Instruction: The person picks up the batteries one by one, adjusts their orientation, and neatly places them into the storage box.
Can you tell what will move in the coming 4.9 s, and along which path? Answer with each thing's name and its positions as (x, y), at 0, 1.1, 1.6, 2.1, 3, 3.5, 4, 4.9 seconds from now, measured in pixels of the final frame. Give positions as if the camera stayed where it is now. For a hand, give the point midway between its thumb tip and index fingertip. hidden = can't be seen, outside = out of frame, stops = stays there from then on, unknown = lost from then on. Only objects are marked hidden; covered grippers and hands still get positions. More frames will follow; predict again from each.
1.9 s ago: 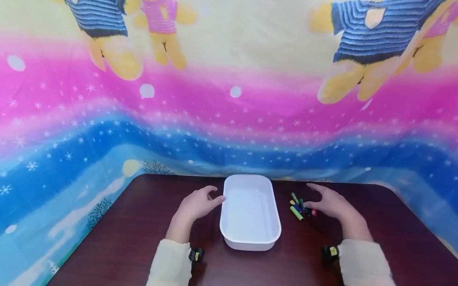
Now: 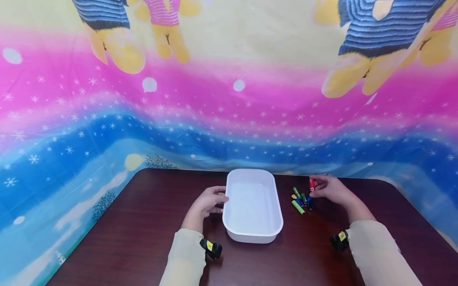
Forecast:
red battery: (312, 184) (290, 174) (279, 170) (273, 167) (259, 168) (250, 171) (243, 174) (240, 182)
right hand: (312, 186) (292, 175) (281, 171) (275, 168) (260, 170) (253, 173) (246, 175) (241, 185)

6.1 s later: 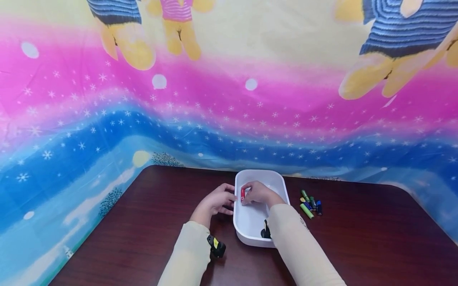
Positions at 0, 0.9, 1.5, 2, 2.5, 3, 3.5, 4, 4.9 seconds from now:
blue and black battery: (319, 207) (319, 207) (319, 207) (319, 207) (319, 207) (319, 207) (319, 207) (320, 206) (324, 192)
right hand: (244, 197) (244, 197) (249, 191) (278, 170) (303, 178) (319, 199) (322, 208) (322, 210) (324, 193)

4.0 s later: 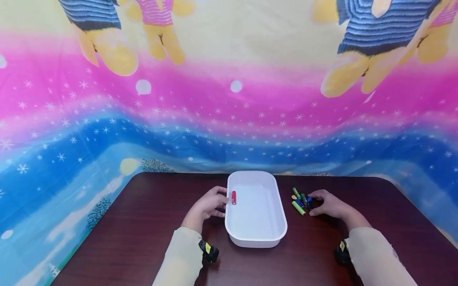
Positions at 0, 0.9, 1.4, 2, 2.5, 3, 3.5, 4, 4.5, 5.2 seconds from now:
blue and black battery: (310, 203) (313, 188) (297, 180) (276, 174) (262, 172) (251, 173) (245, 175) (244, 177) (249, 181) (250, 194)
white plastic storage box: (255, 208) (255, 208) (255, 208) (255, 208) (255, 208) (255, 208) (255, 208) (256, 207) (263, 208) (268, 208)
left hand: (231, 195) (231, 196) (231, 196) (231, 196) (231, 196) (231, 196) (231, 196) (232, 195) (239, 195) (243, 196)
right hand: (312, 206) (313, 189) (300, 181) (280, 174) (265, 171) (256, 174) (249, 176) (248, 178) (252, 182) (254, 197)

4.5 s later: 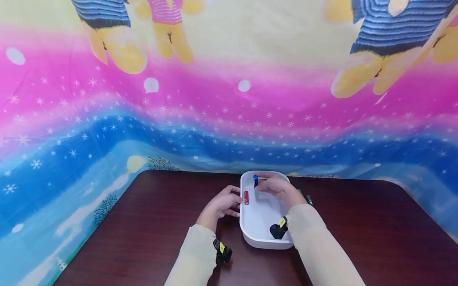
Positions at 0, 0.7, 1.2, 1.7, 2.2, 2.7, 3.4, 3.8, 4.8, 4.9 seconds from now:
blue and black battery: (255, 181) (256, 194) (255, 196) (254, 195) (256, 196) (246, 201) stops
white plastic storage box: (268, 209) (273, 209) (273, 209) (273, 209) (273, 209) (270, 210) (264, 212) (260, 211) stops
left hand: (245, 195) (249, 196) (249, 196) (249, 196) (249, 196) (246, 196) (239, 198) (236, 198) stops
right hand: (258, 182) (259, 197) (256, 199) (255, 199) (256, 199) (259, 196) (297, 181) (311, 195) (313, 205) (313, 204)

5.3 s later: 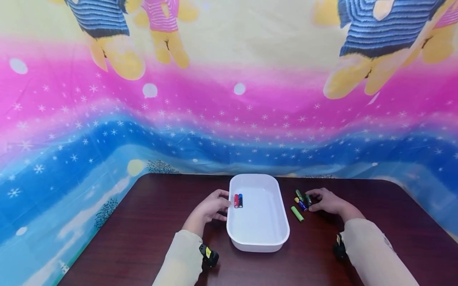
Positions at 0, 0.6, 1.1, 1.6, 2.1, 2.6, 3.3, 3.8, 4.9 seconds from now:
dark green battery: (308, 200) (316, 190) (305, 179) (294, 176) (282, 172) (269, 172) (259, 171) (254, 172) (245, 185)
right hand: (311, 203) (318, 192) (310, 180) (299, 176) (286, 172) (273, 172) (262, 172) (257, 172) (248, 186)

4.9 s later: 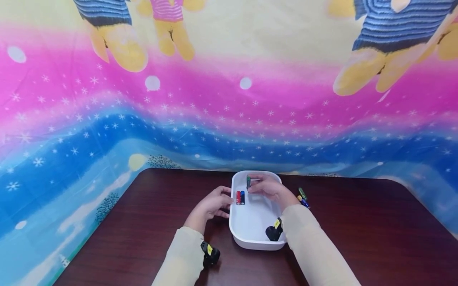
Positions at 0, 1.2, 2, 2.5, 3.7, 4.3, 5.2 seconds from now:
dark green battery: (248, 183) (248, 196) (248, 196) stops
right hand: (251, 184) (249, 199) (250, 199) (250, 198) (292, 178) (309, 196) (305, 197)

